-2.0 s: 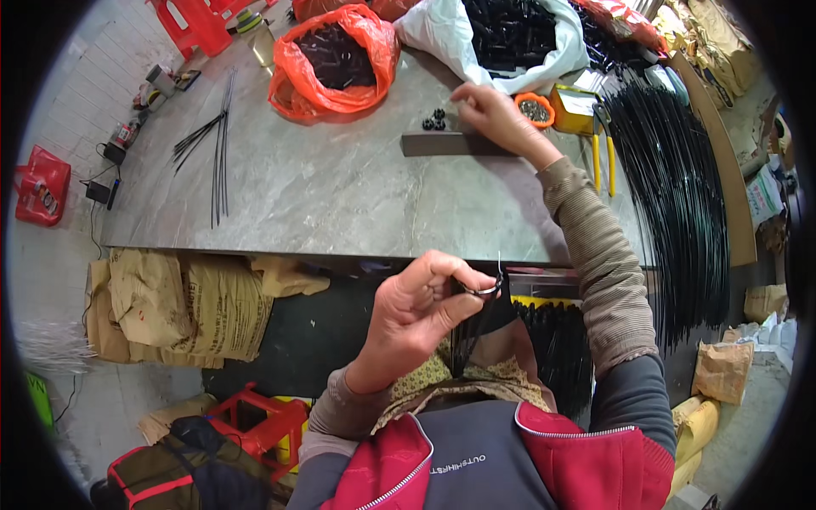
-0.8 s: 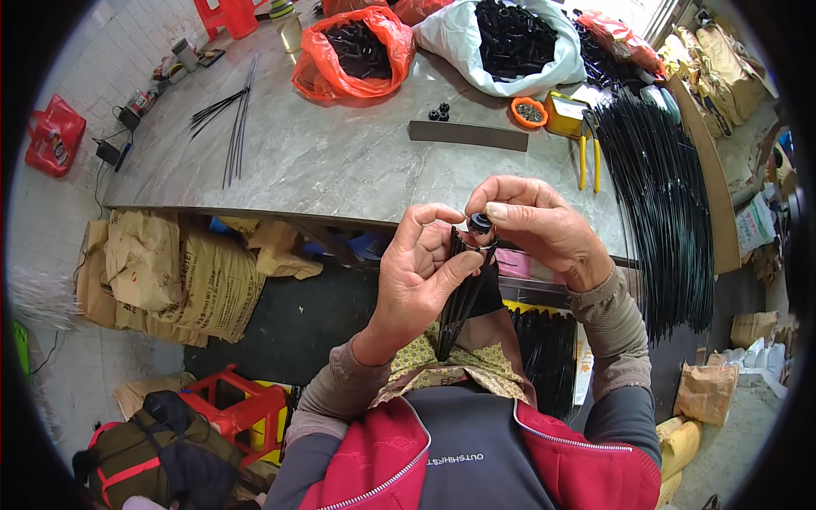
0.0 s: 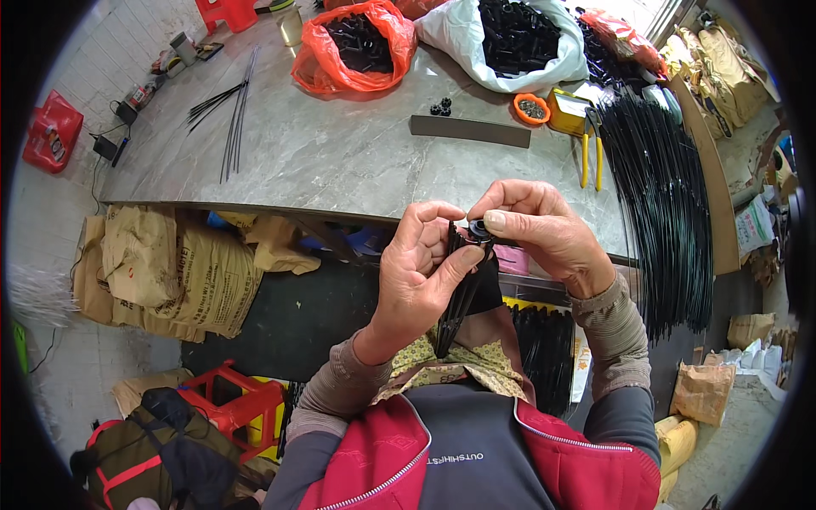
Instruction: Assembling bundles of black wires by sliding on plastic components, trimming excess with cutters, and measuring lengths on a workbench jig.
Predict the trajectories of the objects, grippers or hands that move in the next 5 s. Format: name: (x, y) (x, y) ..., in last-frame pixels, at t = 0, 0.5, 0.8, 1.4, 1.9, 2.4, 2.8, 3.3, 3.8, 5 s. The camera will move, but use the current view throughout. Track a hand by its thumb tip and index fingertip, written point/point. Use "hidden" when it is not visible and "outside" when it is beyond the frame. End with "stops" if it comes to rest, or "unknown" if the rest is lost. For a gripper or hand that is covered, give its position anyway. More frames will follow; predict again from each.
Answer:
bundle of black wires: (458, 301) (456, 300) (454, 301) (455, 301) (437, 303) (424, 304) (422, 306) (420, 303) (414, 279) (486, 299)
round black plastic hub: (481, 229) (480, 228) (477, 232) (465, 240) (422, 238) (406, 238) (399, 242) (402, 238) (398, 246) (529, 242)
left hand: (478, 251)/(460, 211) (474, 250)/(462, 215) (479, 251)/(462, 215) (467, 258)/(464, 224) (424, 256)/(421, 223) (408, 254)/(405, 226) (403, 260)/(402, 232) (405, 254)/(401, 226) (402, 265)/(400, 227) (510, 261)/(500, 200)
right hand: (493, 214)/(471, 217) (490, 219)/(474, 217) (488, 222)/(473, 222) (477, 236)/(473, 218) (443, 267)/(451, 254) (423, 264)/(433, 256) (411, 274)/(424, 253) (415, 267)/(424, 254) (410, 273)/(423, 239) (534, 251)/(524, 236)

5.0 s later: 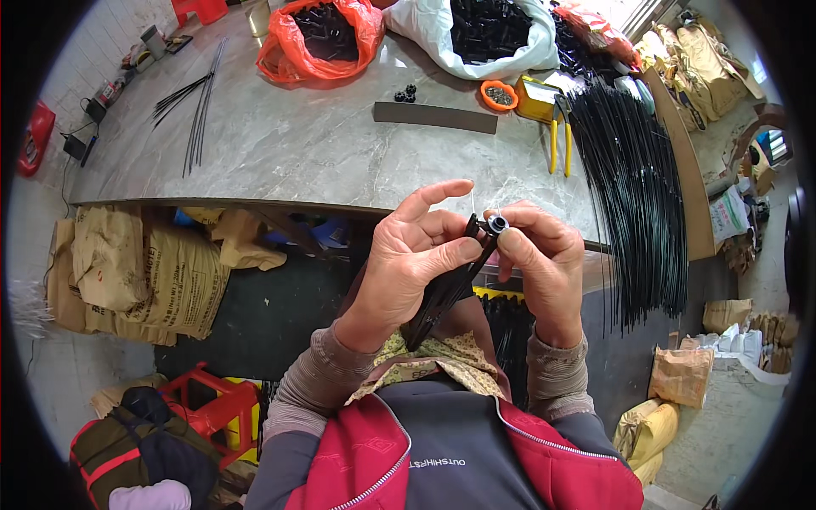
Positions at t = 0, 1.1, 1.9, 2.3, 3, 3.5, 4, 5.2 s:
round black plastic hub: (496, 224) (518, 229) (516, 229) (518, 233) (518, 237) (517, 239) (516, 227) (475, 214)
left hand: (476, 244)/(465, 182) (488, 247)/(479, 189) (499, 256)/(485, 203) (498, 255)/(488, 204) (495, 260)/(486, 221) (498, 256)/(488, 227) (488, 239)/(486, 221) (455, 219)/(461, 197)
right hand: (501, 233)/(490, 218) (508, 242)/(507, 212) (506, 241)/(511, 224) (508, 246)/(513, 224) (507, 251)/(505, 224) (508, 253)/(502, 229) (513, 237)/(509, 215) (466, 244)/(465, 221)

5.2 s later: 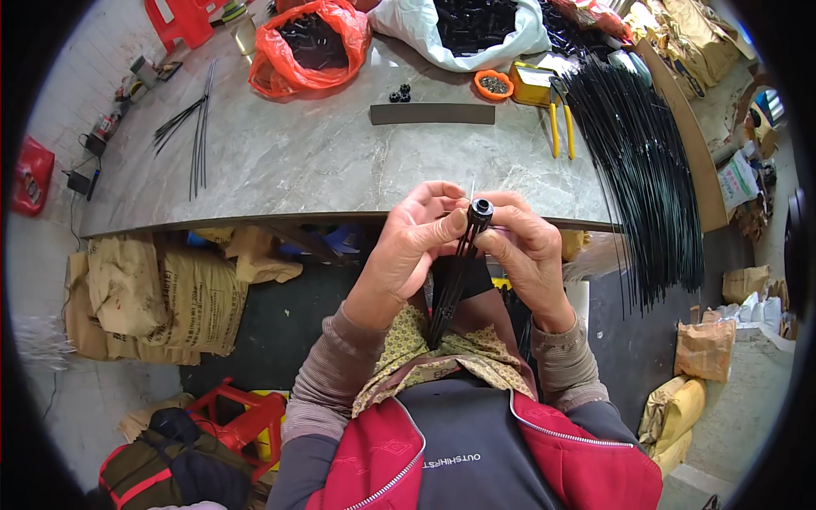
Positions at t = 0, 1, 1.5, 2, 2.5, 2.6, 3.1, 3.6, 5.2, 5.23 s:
bundle of black wires: (455, 278) (415, 291) (419, 280) (425, 289) (434, 278) (435, 269) (428, 253) (424, 286) (419, 302) (418, 301)
round black plastic hub: (481, 209) (400, 206) (391, 213) (409, 221) (402, 211) (402, 208) (427, 190) (426, 216) (417, 219) (416, 218)
yellow-handled cutters: (560, 116) (560, 116) (560, 116) (560, 116) (560, 116) (560, 116) (563, 110) (537, 204) (505, 216) (504, 215)
left hand: (461, 216)/(466, 193) (413, 222)/(401, 191) (405, 222)/(397, 193) (424, 233)/(414, 200) (416, 227)/(407, 195) (415, 225)/(406, 194) (439, 205)/(430, 176) (440, 231)/(429, 199) (434, 235)/(416, 202) (434, 233)/(416, 201)
right hand: (474, 239)/(472, 216) (407, 253)/(399, 243) (440, 247)/(435, 219) (427, 249)/(439, 216) (452, 226)/(448, 202) (488, 170)/(491, 156) (553, 122)/(574, 120) (541, 228)/(527, 205) (531, 214)/(527, 180) (531, 214)/(525, 182)

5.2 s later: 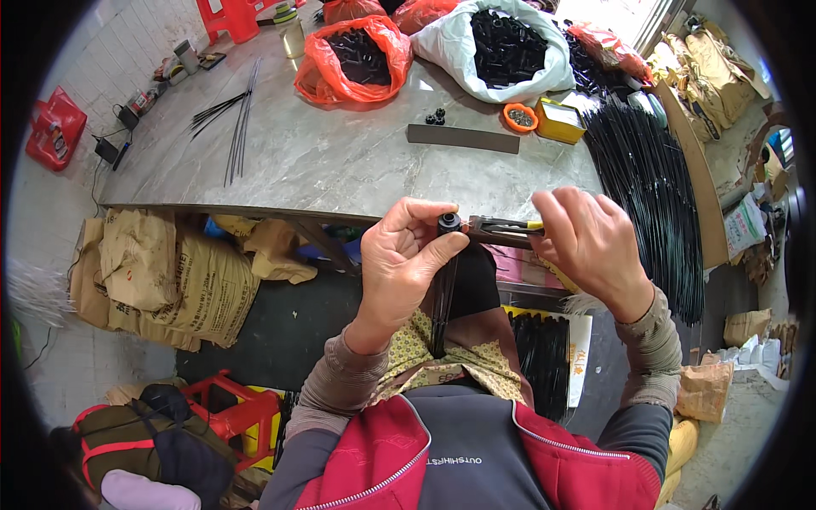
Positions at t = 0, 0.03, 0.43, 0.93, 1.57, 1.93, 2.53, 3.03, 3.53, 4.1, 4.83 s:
bundle of black wires: (442, 296) (442, 295) (442, 286) (450, 286) (442, 282) (457, 294) (459, 285) stops
round black plastic hub: (449, 223) (448, 222) (439, 214) (451, 226) (446, 218) (475, 243) (473, 229) (467, 218) (475, 226) (474, 228) (458, 223)
yellow-handled cutters: (523, 229) (522, 228) (521, 220) (524, 255) (515, 222) (523, 272) (524, 261) (521, 243) (524, 263) (520, 260) (504, 256)
left hand: (462, 238)/(450, 208) (462, 237)/(450, 208) (452, 226)/(443, 196) (460, 242)/(449, 206) (457, 233)/(444, 206) (481, 262)/(475, 226) (479, 249)/(473, 216) (475, 238)/(467, 208) (481, 244)/(477, 214) (480, 247)/(473, 217) (468, 241)/(458, 211)
right hand: (545, 231)/(544, 199) (545, 230)/(543, 200) (542, 234)/(536, 203) (520, 305)/(524, 255) (545, 250)/(538, 198) (523, 323)/(536, 302) (526, 310)/(542, 292) (530, 279)/(542, 225) (528, 300)/(514, 254) (520, 297)/(514, 263) (502, 284)/(502, 232)

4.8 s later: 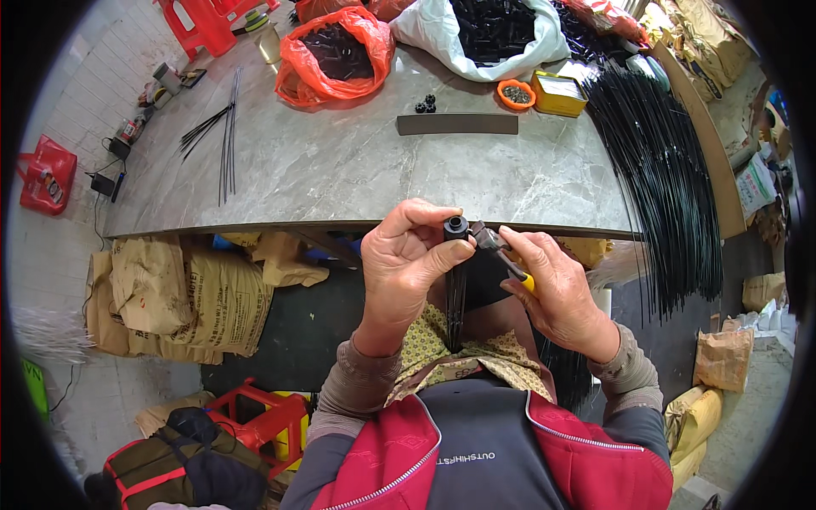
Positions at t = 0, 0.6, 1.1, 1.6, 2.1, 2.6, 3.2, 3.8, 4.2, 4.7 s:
yellow-handled cutters: (509, 260) (506, 257) (506, 255) (507, 253) (508, 251) (508, 251) (507, 251) (511, 249) (516, 240) (520, 251)
left hand: (468, 246)/(454, 214) (470, 247)/(452, 215) (470, 246)/(452, 214) (469, 244)/(453, 211) (472, 243)/(454, 210) (471, 244)/(454, 210) (472, 245)/(453, 209) (473, 245)/(457, 210) (473, 245)/(461, 213) (450, 246)/(443, 211)
right hand: (511, 283)/(506, 229) (508, 279)/(505, 225) (507, 280)/(504, 226) (511, 276)/(506, 225) (511, 274)/(508, 222) (511, 273)/(507, 221) (510, 275)/(507, 222) (521, 267)/(514, 219) (523, 258)/(522, 231) (523, 283)/(520, 262)

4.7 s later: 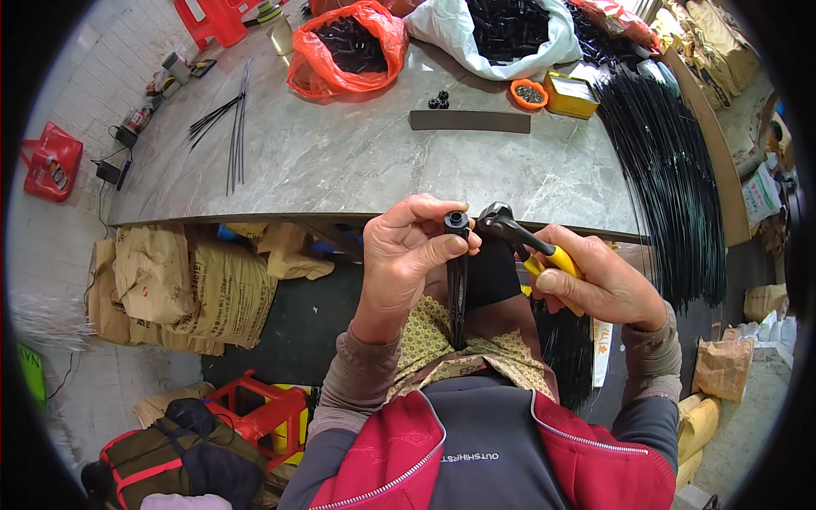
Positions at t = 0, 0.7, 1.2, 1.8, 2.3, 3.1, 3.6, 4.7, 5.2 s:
bundle of black wires: (458, 288) (454, 294) (457, 297) (458, 300) (458, 298) (443, 278) (457, 253) (455, 243) (456, 272)
round black plastic hub: (456, 222) (446, 228) (451, 232) (455, 234) (459, 232) (411, 217) (427, 205) (434, 196) (435, 213)
yellow-handled cutters: (532, 249) (522, 254) (512, 253) (509, 254) (511, 251) (554, 167) (535, 145) (544, 160) hidden
left hand: (464, 241)/(457, 205) (454, 248)/(445, 213) (465, 255)/(448, 220) (472, 260)/(453, 221) (473, 253)/(456, 219) (421, 235)/(410, 203) (440, 218)/(424, 193) (447, 210)/(433, 185) (448, 229)/(435, 203)
right hand: (535, 280)/(531, 260) (522, 295)/(515, 260) (519, 281)/(512, 226) (520, 277)/(513, 225) (535, 266)/(520, 221) (556, 179)/(556, 168) (535, 154)/(551, 139) (529, 92)/(533, 91) (537, 101)/(521, 105)

